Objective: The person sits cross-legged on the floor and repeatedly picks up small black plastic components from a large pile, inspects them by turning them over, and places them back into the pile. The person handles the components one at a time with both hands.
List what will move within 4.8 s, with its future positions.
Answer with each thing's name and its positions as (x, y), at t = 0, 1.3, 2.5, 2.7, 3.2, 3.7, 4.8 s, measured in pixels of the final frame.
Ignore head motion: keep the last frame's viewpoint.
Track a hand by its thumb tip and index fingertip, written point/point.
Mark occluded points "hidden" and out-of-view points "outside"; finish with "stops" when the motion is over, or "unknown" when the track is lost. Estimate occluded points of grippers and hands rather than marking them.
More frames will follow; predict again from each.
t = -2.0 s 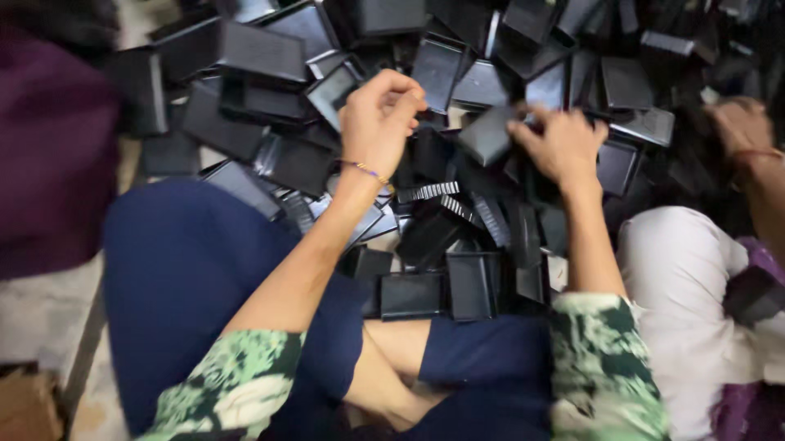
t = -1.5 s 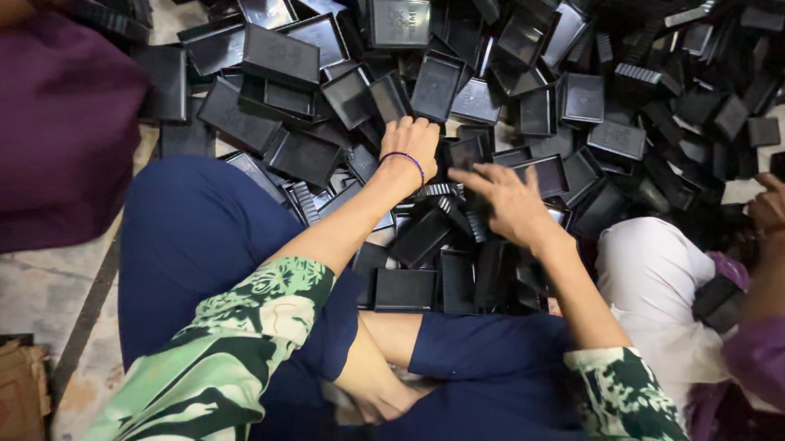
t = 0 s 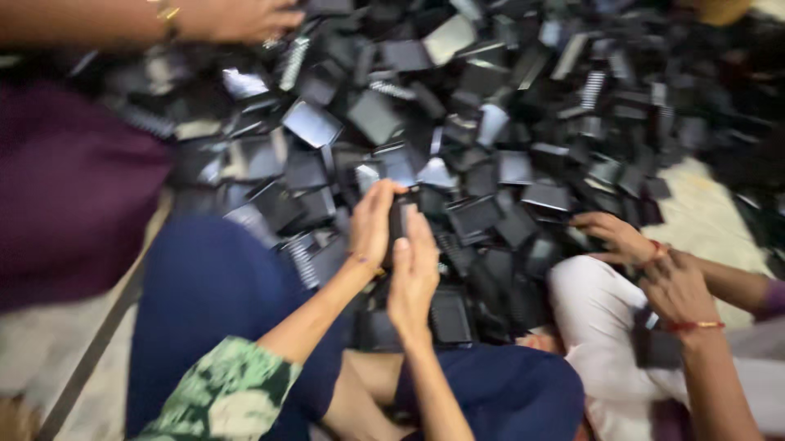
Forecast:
black plastic case lid: (397, 220) (422, 232) (369, 418) stops
black plastic case tray: (407, 218) (434, 222) hidden hidden hidden hidden hidden
black plastic case tray: hidden hidden (394, 249) (384, 251) (374, 272) (380, 277) (395, 275)
black plastic case lid: hidden hidden hidden hidden (522, 234) (403, 274) (401, 268)
left hand: (383, 184)/(401, 193) (411, 201)/(411, 206) (391, 257)/(384, 244) (386, 245)/(393, 232) (366, 235)/(386, 240) (377, 240)/(392, 249) (382, 243)/(400, 246)
right hand: (406, 242)/(415, 214) (437, 247)/(442, 235) (411, 245)/(406, 228) (409, 242)/(407, 221) (513, 243)/(534, 221) (435, 248)/(420, 235) (395, 263)/(407, 238)

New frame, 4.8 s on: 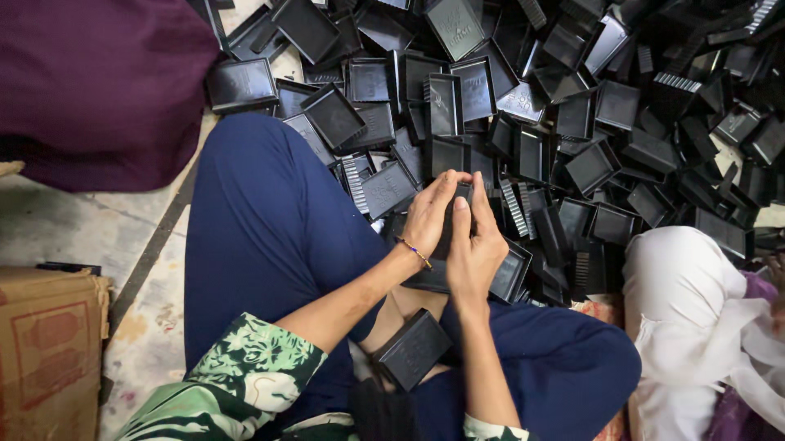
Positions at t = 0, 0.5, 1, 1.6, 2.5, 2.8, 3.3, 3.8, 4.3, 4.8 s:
black plastic case tray: (456, 214) (454, 201) (460, 287) (437, 331) hidden hidden hidden hidden hidden hidden
black plastic case lid: (464, 208) (459, 201) (460, 287) (437, 331) hidden hidden hidden hidden hidden hidden
ribbed black plastic case half: hidden hidden hidden hidden (450, 164) (453, 171) (448, 183) (444, 204) (440, 196) (456, 191)
black plastic case tray: hidden hidden hidden hidden (550, 216) (540, 218) (569, 213) (480, 206) (481, 203) (467, 188)
left hand: (447, 177)/(465, 183) (428, 159)/(449, 168) (422, 155)/(431, 176) (413, 140)/(419, 165) (446, 158)/(448, 171) (460, 171)/(462, 165) (461, 165)/(452, 155) (446, 186)/(457, 178) (417, 139)/(459, 151) (428, 150)/(462, 162)
right hand: (460, 202)/(477, 176) (454, 235)/(485, 203) (486, 288)/(473, 276) (416, 341)/(429, 296) (548, 194)/(561, 191) (544, 206)/(556, 201) (554, 200)/(578, 209) (482, 193)/(489, 189) (457, 204)/(483, 192) (449, 192)/(462, 184)

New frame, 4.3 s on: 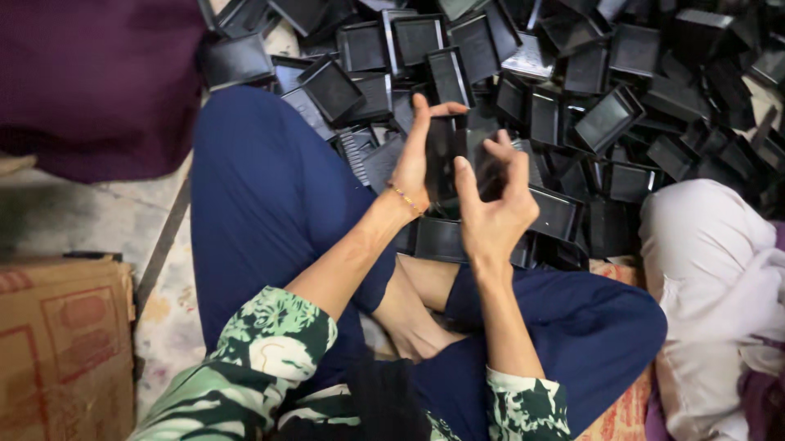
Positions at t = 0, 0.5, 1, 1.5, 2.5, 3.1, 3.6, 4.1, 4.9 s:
ribbed black plastic case half: (444, 157) (459, 150) (494, 145) (468, 268) (434, 320) stops
black plastic case tray: (486, 159) (471, 147) (498, 138) hidden hidden hidden hidden hidden hidden
black plastic case tray: hidden hidden (449, 80) (449, 80) (449, 80) (442, 98) (471, 160) (457, 164) (480, 171)
black plastic case lid: hidden hidden hidden hidden hidden (548, 158) (526, 151) (463, 164) (480, 171)
left hand: (416, 99)/(461, 110) (429, 111)/(466, 121) (461, 121)/(467, 115) (469, 238)/(458, 229) (476, 197)/(480, 166) (442, 70)/(433, 71) (434, 92)/(473, 95) (438, 109)/(472, 134) (468, 139)/(459, 145)
right hand: (460, 162)/(487, 148) (452, 152)/(466, 143) (497, 164)/(510, 153) (544, 226)/(529, 217) (634, 108)/(644, 98) (536, 181)/(564, 147) (524, 157)/(544, 119) (453, 171)/(475, 136) (500, 181)/(496, 168)

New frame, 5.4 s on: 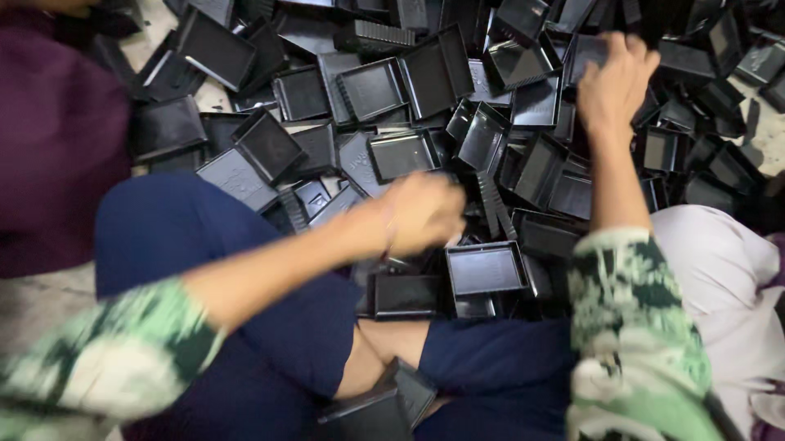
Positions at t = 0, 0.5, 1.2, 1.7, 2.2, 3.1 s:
ribbed black plastic case half: (412, 390) (412, 390) (412, 390) (412, 390) (412, 390) (410, 412)
black plastic case tray: (365, 414) (365, 414) (365, 414) (365, 414) (365, 414) outside
ribbed black plastic case half: hidden hidden (426, 219) (416, 225) (416, 218) (478, 433)
black plastic case tray: (589, 59) (587, 80) (471, 216) (423, 221) (422, 218) (478, 433)
right hand: (584, 68)/(599, 40) (565, 81)/(610, 62) (453, 212)/(449, 186) (424, 236)/(438, 198) (403, 238)/(430, 193) (507, 411)/(492, 401)

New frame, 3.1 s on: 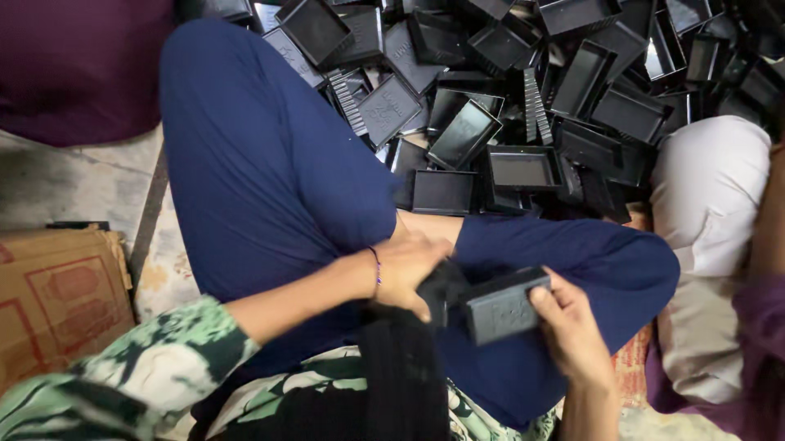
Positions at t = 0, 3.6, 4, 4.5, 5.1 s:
black plastic case lid: hidden (583, 49) (481, 147) (462, 156) (472, 143)
left hand: (428, 315)/(451, 254) outside (433, 112)/(452, 94) (423, 105)/(450, 97) (413, 128)/(423, 106)
right hand: (535, 285)/(519, 281) (549, 68)/(587, 7) (472, 157)/(502, 99) (461, 159)/(482, 109) (483, 172)/(497, 143)

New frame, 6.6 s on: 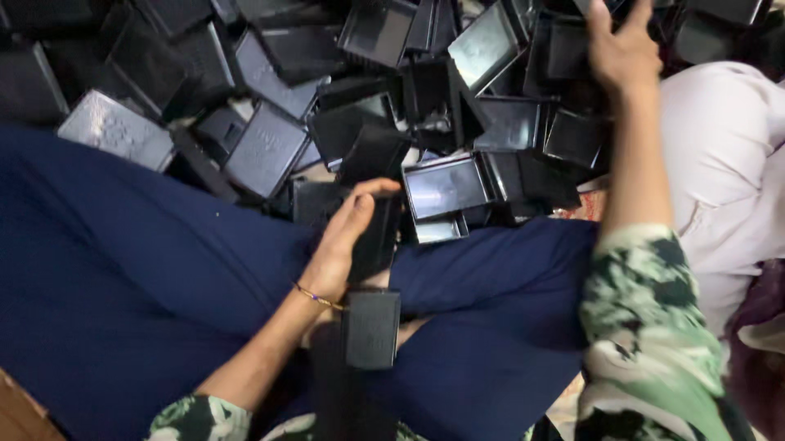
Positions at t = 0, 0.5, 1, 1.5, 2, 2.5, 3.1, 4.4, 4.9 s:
black plastic case tray: (374, 235) (378, 243) (377, 244) (375, 249) (377, 262) (384, 263) (383, 261) (385, 268) (364, 230)
flat black plastic piece: hidden hidden hidden (716, 19) (770, 303) (620, 403) hidden hidden hidden
left hand: (365, 194)/(396, 190) (375, 202)/(399, 202) (377, 207)/(400, 204) (383, 212)/(403, 209) (378, 222)/(402, 219) (391, 223)/(411, 222) (390, 224)/(410, 222) (379, 232)/(405, 235) (333, 182)/(369, 175)

